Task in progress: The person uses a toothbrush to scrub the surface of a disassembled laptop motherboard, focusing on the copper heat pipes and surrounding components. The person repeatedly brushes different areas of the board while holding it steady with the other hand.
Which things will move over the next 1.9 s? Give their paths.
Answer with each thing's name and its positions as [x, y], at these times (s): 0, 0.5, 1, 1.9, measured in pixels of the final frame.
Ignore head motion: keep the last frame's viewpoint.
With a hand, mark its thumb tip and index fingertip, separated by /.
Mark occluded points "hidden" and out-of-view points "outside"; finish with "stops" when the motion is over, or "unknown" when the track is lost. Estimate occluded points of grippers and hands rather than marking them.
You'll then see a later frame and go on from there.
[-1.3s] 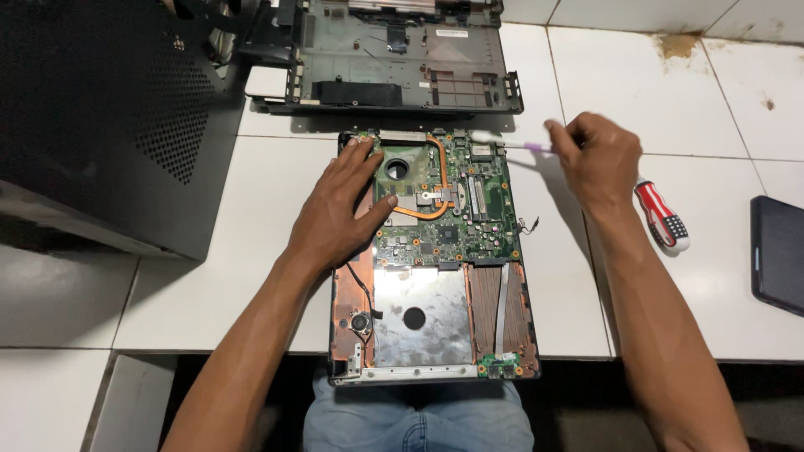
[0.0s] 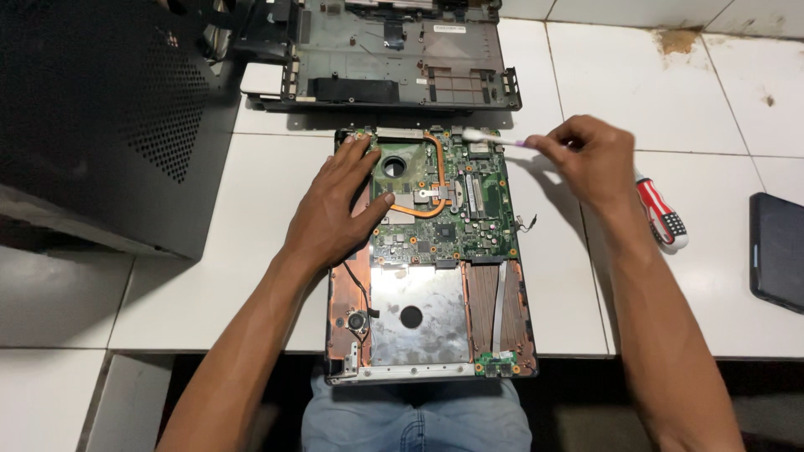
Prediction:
white and purple toothbrush: [515, 143] [511, 139] [518, 147] [503, 227]
right hand: [524, 143]/[546, 145] [521, 140]/[538, 141] [532, 149]/[548, 150] [509, 240]/[509, 236]

